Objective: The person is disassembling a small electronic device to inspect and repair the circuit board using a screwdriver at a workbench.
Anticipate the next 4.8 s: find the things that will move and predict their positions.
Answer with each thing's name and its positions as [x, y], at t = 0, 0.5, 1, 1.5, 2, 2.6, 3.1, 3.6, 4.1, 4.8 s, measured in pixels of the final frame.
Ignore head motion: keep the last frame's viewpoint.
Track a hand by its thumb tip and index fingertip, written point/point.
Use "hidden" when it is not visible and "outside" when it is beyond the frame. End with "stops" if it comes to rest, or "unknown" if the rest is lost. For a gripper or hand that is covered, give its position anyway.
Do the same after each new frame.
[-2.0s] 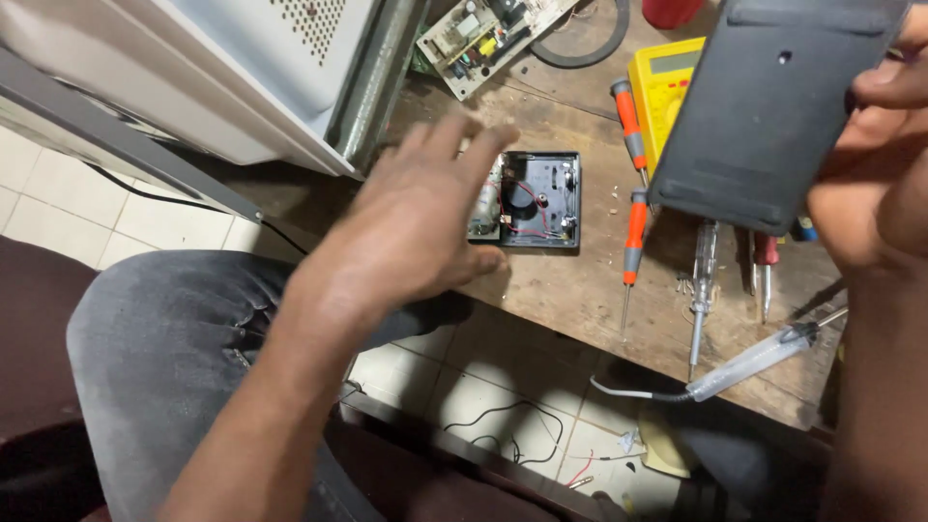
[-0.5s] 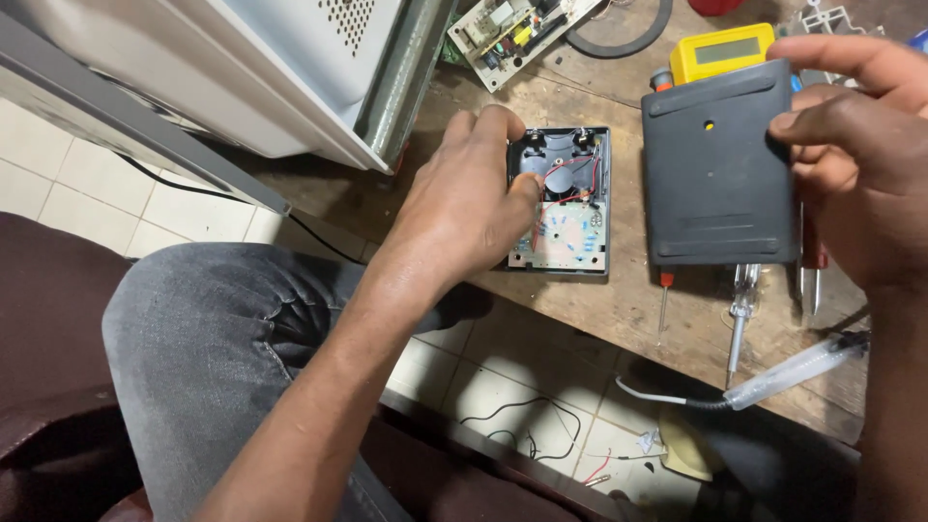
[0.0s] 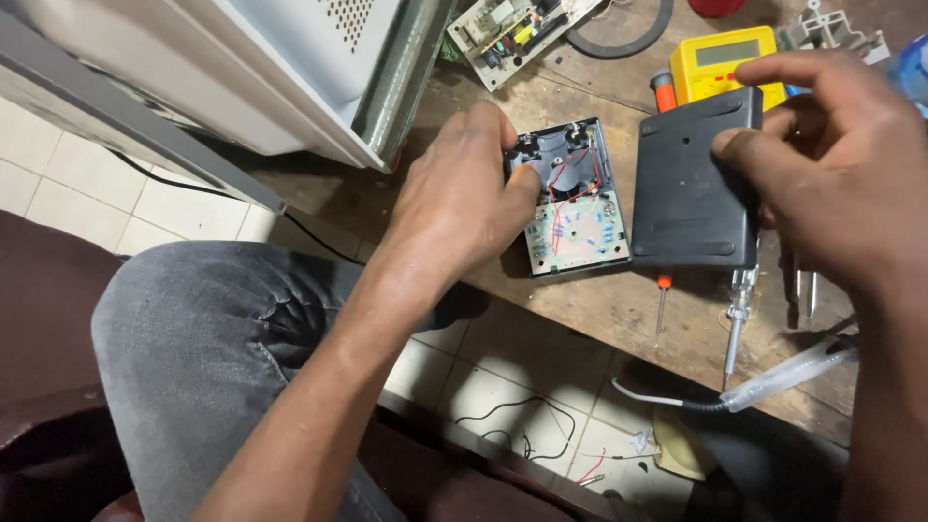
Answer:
dark grey plastic back cover: [697, 180] [691, 184] [678, 186] [677, 185] [681, 186] [681, 186] [672, 184] [661, 172] stops
left hand: [533, 170]/[510, 151] [555, 161]/[545, 126] [538, 171]/[545, 133] [539, 176]/[545, 133] [548, 174]/[546, 133] [593, 190]/[549, 132] [587, 204]/[554, 133] [575, 210]/[561, 136] [583, 196]/[557, 132] [585, 209]/[561, 134]
right hand: [730, 137]/[741, 79] [709, 132]/[749, 84] [710, 127]/[736, 88] [712, 124]/[722, 108] [724, 126]/[725, 113] [724, 127]/[727, 115] [654, 174]/[648, 146] [610, 200]/[592, 175] [622, 211]/[610, 185] [626, 202]/[615, 187]

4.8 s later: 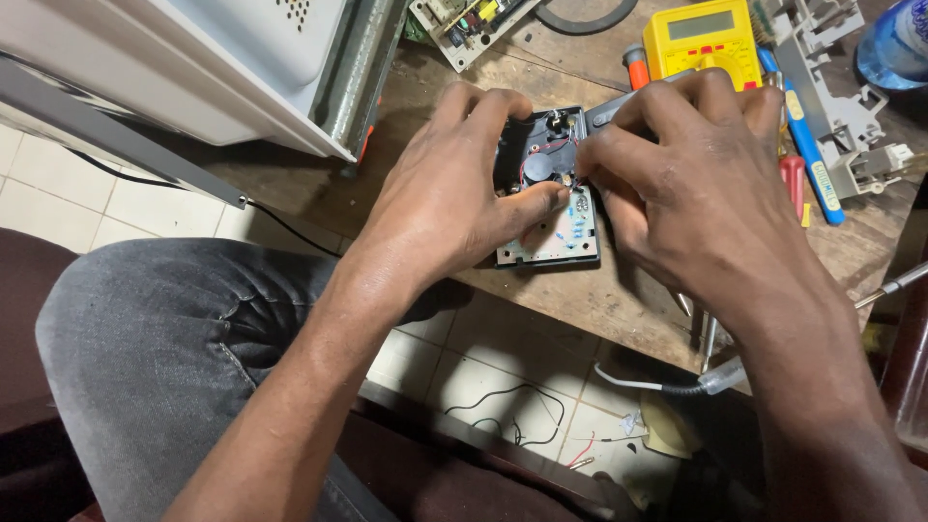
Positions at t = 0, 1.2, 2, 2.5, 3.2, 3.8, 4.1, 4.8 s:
open black device case with circuit board: [547, 187] [554, 195] [554, 194] [550, 192] [556, 193] [559, 195] [560, 196] [566, 194]
dark grey plastic back cover: [629, 152] [629, 152] [629, 152] [629, 152] [629, 152] [629, 152] [629, 152] [653, 182]
left hand: [552, 195]/[526, 117] [571, 207]/[521, 128] [569, 208]/[521, 127] [562, 195]/[521, 128] [564, 198]/[520, 127] [571, 205]/[521, 129] [579, 207]/[519, 132] [587, 297]/[558, 94]
right hand: [594, 187]/[584, 171] [602, 198]/[587, 186] [585, 182]/[587, 187] [580, 180]/[591, 184] [605, 194]/[578, 172] [605, 193]/[587, 175] [621, 193]/[592, 181] [654, 135]/[629, 122]

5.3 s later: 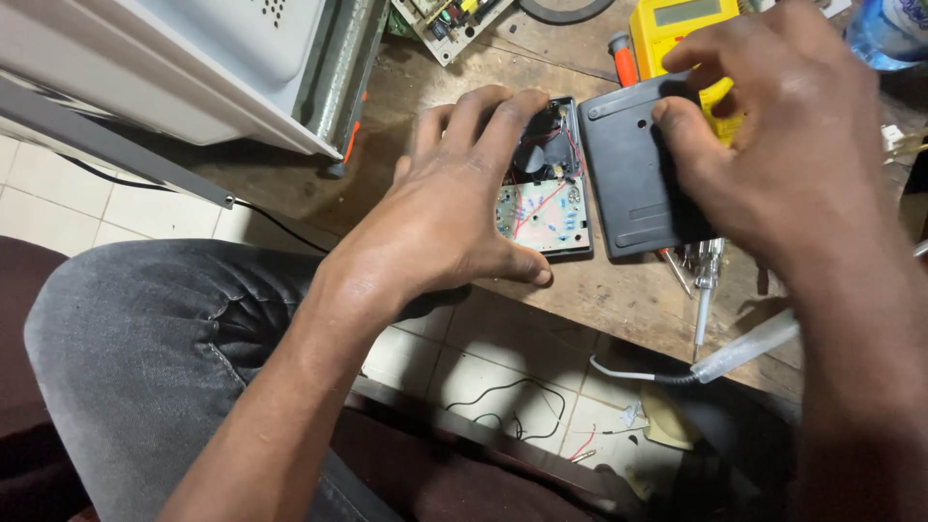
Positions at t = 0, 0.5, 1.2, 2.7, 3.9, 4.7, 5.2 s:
open black device case with circuit board: [542, 180] [539, 175] [522, 156] [532, 162] [539, 159] stops
dark grey plastic back cover: [648, 167] [644, 160] [562, 155] hidden hidden hidden hidden
orange and grey precision screwdriver: [663, 254] [663, 254] [649, 226] [623, 110] [621, 114] [619, 117] [596, 135]
left hand: [543, 292]/[544, 101] [545, 290]/[544, 98] [531, 267]/[520, 59] [535, 288]/[495, 69] [537, 284]/[502, 78] stops
right hand: [671, 108]/[678, 65] [661, 134]/[726, 187] [633, 168]/[665, 216] [596, 113]/[605, 99] [579, 131]/[615, 105] [571, 136]/[603, 120] [543, 151]/[586, 134]

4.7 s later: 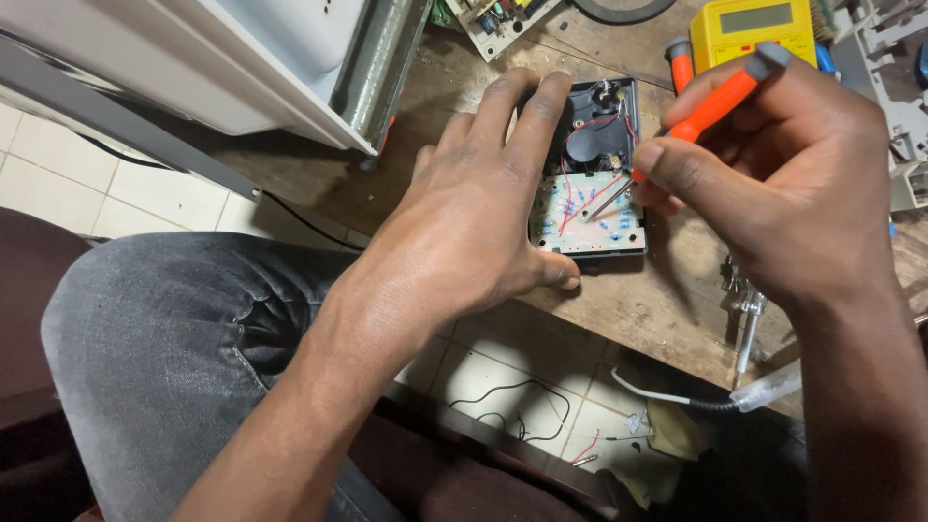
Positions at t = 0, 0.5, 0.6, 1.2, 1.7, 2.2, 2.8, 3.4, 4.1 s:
orange and grey precision screwdriver: [687, 132] [663, 150] [663, 151] [668, 153] [664, 159] [682, 155] [673, 158] [669, 164] [668, 176]
left hand: [575, 298]/[558, 75] [577, 294]/[557, 73] [578, 292]/[556, 75] [586, 282]/[557, 76] stops
right hand: [632, 149]/[669, 134] [602, 163]/[651, 149] [605, 162]/[652, 150] [612, 161]/[655, 149] [612, 171]/[648, 156] [623, 163]/[654, 154] [615, 167]/[638, 159] [606, 172]/[636, 163] [609, 191]/[630, 185]

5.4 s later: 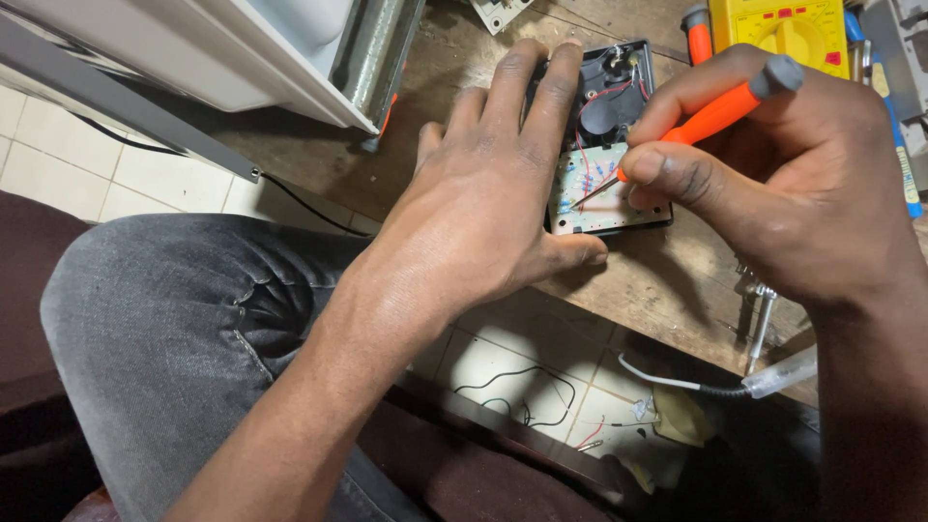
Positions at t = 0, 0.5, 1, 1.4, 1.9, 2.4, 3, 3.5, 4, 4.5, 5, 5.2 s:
orange and grey precision screwdriver: [684, 135] [683, 130] [682, 128] [685, 126] [682, 125] [685, 130] [691, 125] [699, 131] [725, 121] [735, 112] stops
left hand: [601, 264]/[570, 49] [601, 265]/[571, 49] [602, 265]/[569, 47] [601, 265]/[571, 47] [603, 267]/[573, 50] [600, 267]/[575, 49] [562, 283]/[579, 47] [563, 284]/[580, 48] [557, 281]/[580, 51] [562, 277]/[579, 50] [567, 278]/[578, 51] [568, 282]/[579, 50]
right hand: [631, 152]/[648, 142] [632, 142]/[651, 137] [629, 138]/[648, 136] [626, 119]/[647, 148] [620, 119]/[640, 148] [630, 123]/[648, 159] [639, 120]/[656, 137] [645, 129]/[661, 152] [667, 120]/[686, 142] [677, 108]/[688, 125] [686, 98]/[698, 109] [686, 98]/[694, 109]

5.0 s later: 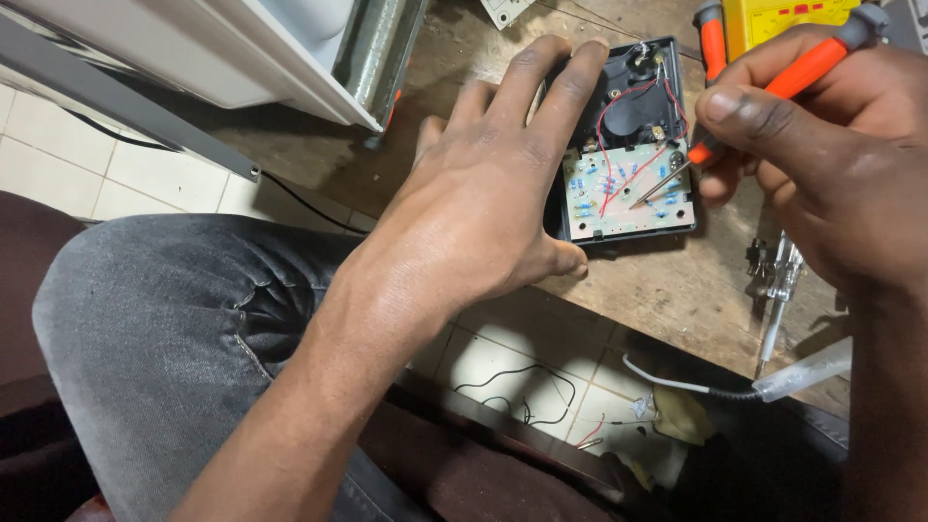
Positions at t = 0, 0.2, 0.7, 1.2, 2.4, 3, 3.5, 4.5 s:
open black device case with circuit board: [625, 141] [623, 141] [629, 143] [633, 146] [634, 144] [637, 143] [642, 139] [647, 138]
orange and grey precision screwdriver: [755, 106] [756, 105] [803, 94] [778, 112] [783, 90] [779, 92] [770, 110] [724, 162]
left hand: [576, 280]/[591, 47] [577, 284]/[593, 46] [579, 279]/[612, 51] [581, 284]/[621, 55] [590, 280]/[618, 71] [596, 287]/[619, 71] [646, 191]/[612, 72] [659, 203]/[623, 83]
right hand: [703, 96]/[715, 108] [703, 96]/[710, 107] [755, 77]/[763, 93] [694, 112]/[733, 127] [706, 96]/[738, 94] [705, 106]/[737, 95] [679, 137]/[720, 120] [666, 172]/[687, 182]

